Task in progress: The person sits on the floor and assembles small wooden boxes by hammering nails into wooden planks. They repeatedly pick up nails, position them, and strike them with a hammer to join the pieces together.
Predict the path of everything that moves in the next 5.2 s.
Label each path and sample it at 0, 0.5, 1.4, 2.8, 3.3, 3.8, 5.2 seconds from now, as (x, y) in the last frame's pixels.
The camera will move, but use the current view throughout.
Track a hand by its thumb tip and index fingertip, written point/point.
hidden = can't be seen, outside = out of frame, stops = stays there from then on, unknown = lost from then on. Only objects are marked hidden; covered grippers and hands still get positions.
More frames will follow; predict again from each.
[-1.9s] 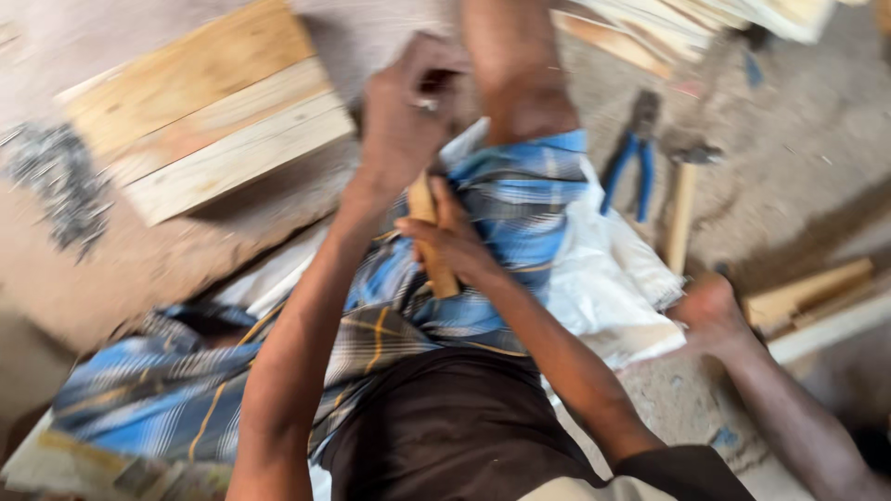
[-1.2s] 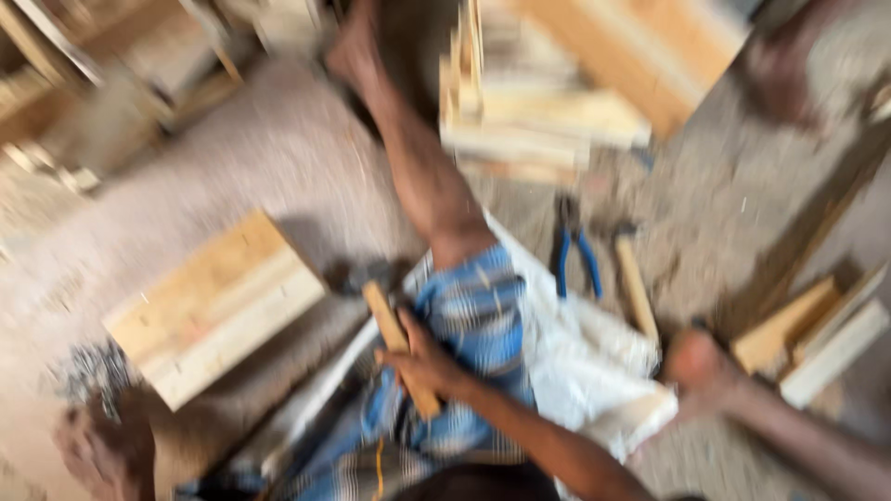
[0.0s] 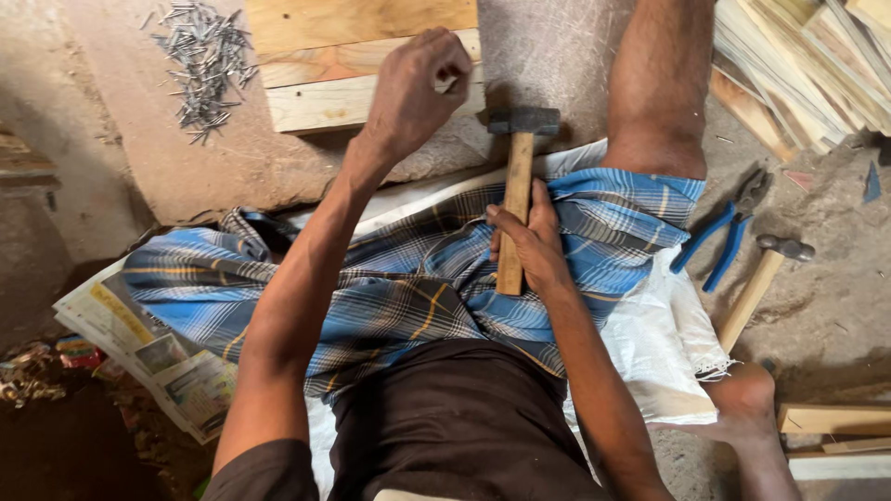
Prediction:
square-headed hammer with wooden handle: (518, 188) (522, 185) (557, 146) (527, 136) (509, 146) (581, 145) (540, 206)
wooden box with slatted bottom: (355, 58) (355, 58) (355, 58) (380, 70) (375, 64) (368, 57) (377, 58)
left hand: (460, 75)/(463, 67) (455, 54)/(472, 37) (479, 63)/(478, 48) (440, 84)/(418, 29) unknown
right hand: (490, 209)/(511, 183) (492, 208)/(512, 182) (528, 192)/(580, 133) (520, 179)/(533, 137) (516, 173)/(524, 129) (552, 190)/(595, 135) (466, 99)/(502, 58)

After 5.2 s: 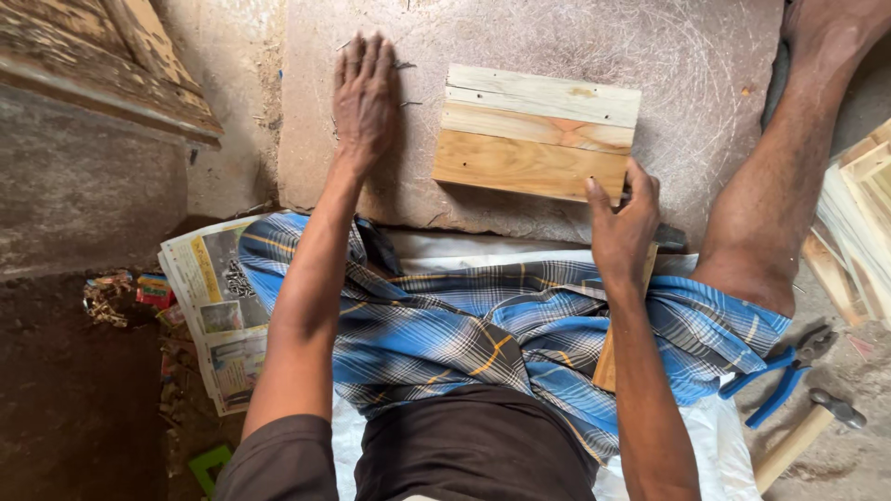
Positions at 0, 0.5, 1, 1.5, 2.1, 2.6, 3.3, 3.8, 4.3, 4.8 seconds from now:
square-headed hammer with wooden handle: (633, 295) (633, 295) (661, 280) (659, 284) (660, 158) outside (623, 259) (628, 248) (637, 246) (691, 184)
wooden box with slatted bottom: (536, 134) (531, 123) (534, 117) (534, 117) (534, 117) (507, 128) (514, 126) stops
left hand: (387, 71)/(383, 41) (396, 104)/(402, 100) (523, 72)/(525, 60) (617, 101)/(620, 85) (609, 101)/(604, 94) (522, 114)/(535, 80) (397, 49)/(394, 60) (379, 64)/(384, 68) (603, 133)/(615, 127) (597, 132)/(603, 116)
right hand: (588, 183)/(627, 159) (571, 191)/(602, 154) (613, 280)/(669, 238) (613, 316)/(644, 284) (632, 225)/(671, 172) (695, 241)/(741, 198) (587, 293)/(627, 254) (589, 287)/(627, 247) (601, 275)/(638, 235) (634, 246)/(694, 212)

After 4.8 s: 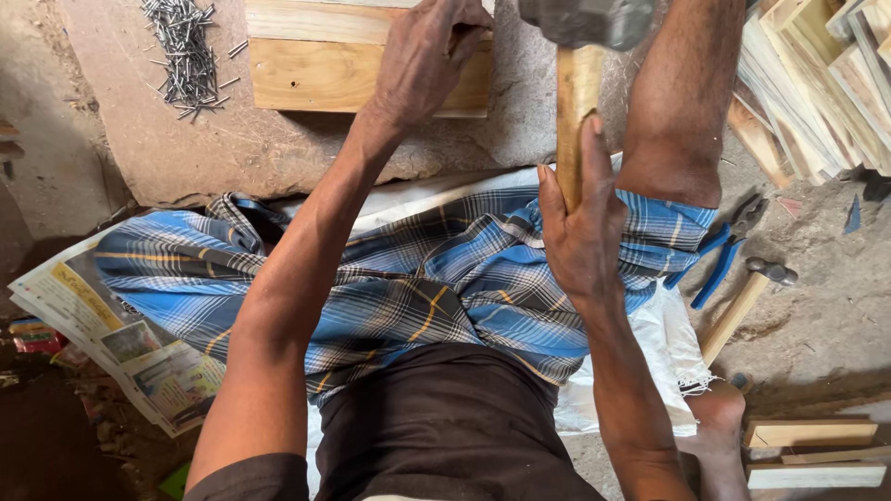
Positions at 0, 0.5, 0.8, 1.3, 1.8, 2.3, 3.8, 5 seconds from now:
square-headed hammer with wooden handle: (579, 90) (789, 244) (524, 100) (514, 171) (519, 171) (524, 159) (579, 121) (523, 142)
wooden box with slatted bottom: (365, 49) (348, 56) (347, 72) (369, 31) (369, 31) (369, 31) (353, 40) (372, 47)
left hand: (477, 33)/(478, 10) (414, 15)/outside (385, 44)/outside outside outside (431, 48)/(439, 42) (405, 38)/outside (642, 125)/(656, 95)
right hand: (539, 171)/(593, 120) (617, 205)/(672, 148) (522, 184)/(546, 131) (497, 235)/(529, 177) (499, 229)/(531, 175) (503, 221)/(538, 165) (529, 189)/(542, 137) (507, 220)/(528, 185)

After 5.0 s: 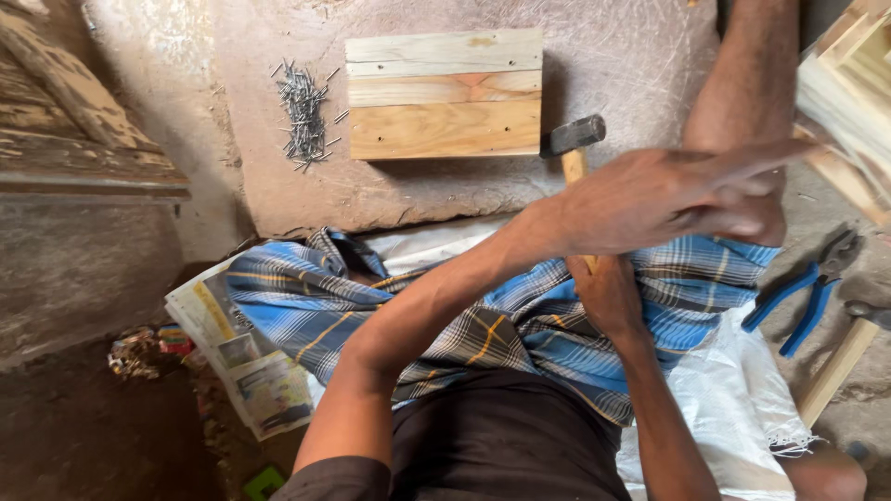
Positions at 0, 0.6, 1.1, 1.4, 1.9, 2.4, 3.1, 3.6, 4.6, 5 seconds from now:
square-headed hammer with wooden handle: (575, 174) (575, 192) (581, 204) (574, 213) (609, 157) (787, 190) (577, 165) (569, 256) (599, 162) (553, 245)
wooden box with slatted bottom: (444, 95) (444, 95) (444, 95) (444, 95) (444, 95) (444, 95) (435, 116) (442, 68) (445, 43) (437, 60)
left hand: (679, 145)/(691, 118) (327, 85)/(327, 92) (482, 88)/(485, 77) (530, 115)/(535, 76) (532, 110)/(525, 94) (502, 109)/(506, 79) (485, 111)/(493, 65) (489, 69)/(490, 11) (396, 32)/outside (404, 58)/(390, 5)
right hand: (562, 245)/(583, 213) (560, 252)/(593, 197) (569, 267)/(600, 212) (559, 262)/(592, 203) (578, 216)/(610, 173) (625, 239)/(655, 186) (571, 229)/(588, 191) (547, 300)/(582, 244) (553, 196)/(599, 163) (539, 263)/(565, 199)

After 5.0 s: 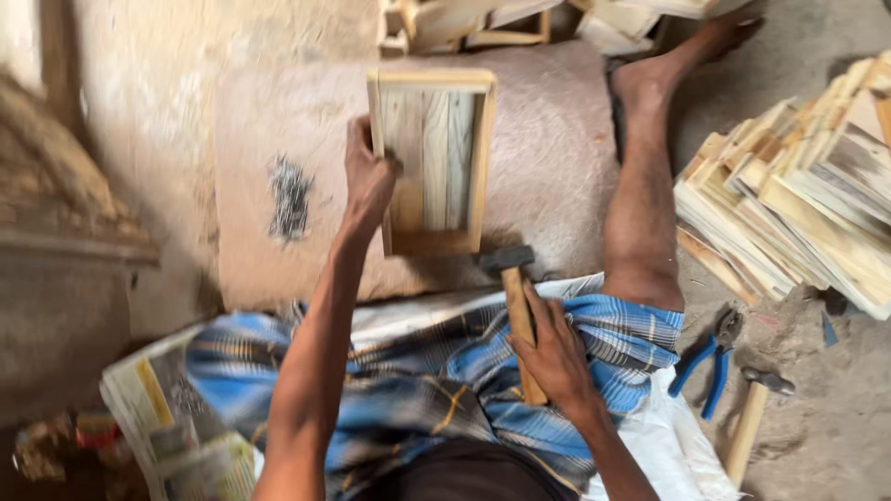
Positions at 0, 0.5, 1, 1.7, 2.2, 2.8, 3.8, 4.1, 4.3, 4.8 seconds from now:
square-headed hammer with wooden handle: (518, 313) (505, 333) (505, 333) (505, 333) (505, 333) (505, 333) (527, 314) (631, 276) (601, 226) (385, 189)
wooden box with slatted bottom: (432, 161) (598, 20) outside outside outside hidden hidden hidden hidden hidden
open rectangular wooden frame: hidden outside outside outside (420, 22) (482, 217) (457, 189) (465, 202) stops
left hand: (394, 160)/(385, 122) (435, 84)/(413, 23) (404, 253)/(392, 233) outside (362, 20)/(349, 32) (395, 102)/(408, 103) (499, 182)/(546, 133) (495, 202)/(501, 173) (504, 200)/(505, 172) (489, 190)/(492, 175)
right hand: (508, 329)/(528, 271) (588, 168)/(603, 128) unknown

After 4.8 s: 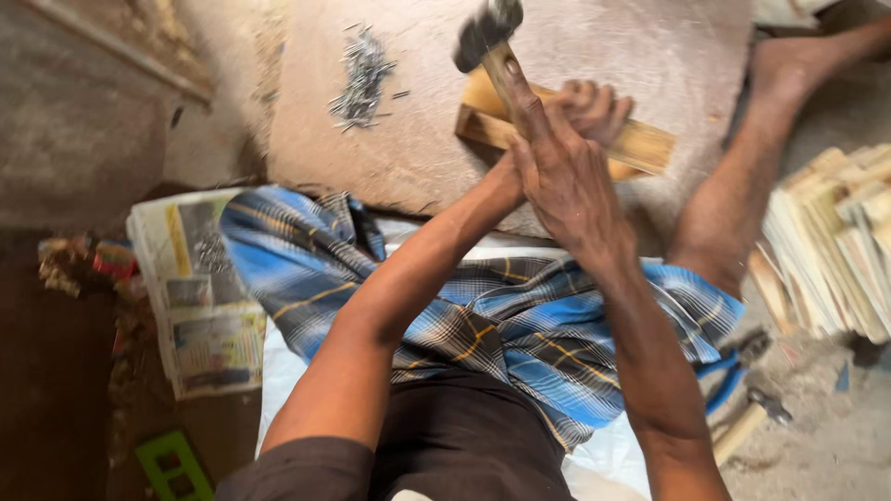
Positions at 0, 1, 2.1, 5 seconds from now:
square-headed hammer with wooden handle: (510, 81) (568, 299) stops
open rectangular wooden frame: (568, 128) (531, 106) stops
flat striped wooden panel: hidden outside (660, 95) (505, 140)
left hand: (597, 125)/(609, 107) (502, 208)/(501, 175) (424, 175)/(422, 160) unknown
right hand: (528, 156)/(533, 104) outside (673, 147)/(684, 126) (607, 168)/(619, 171)

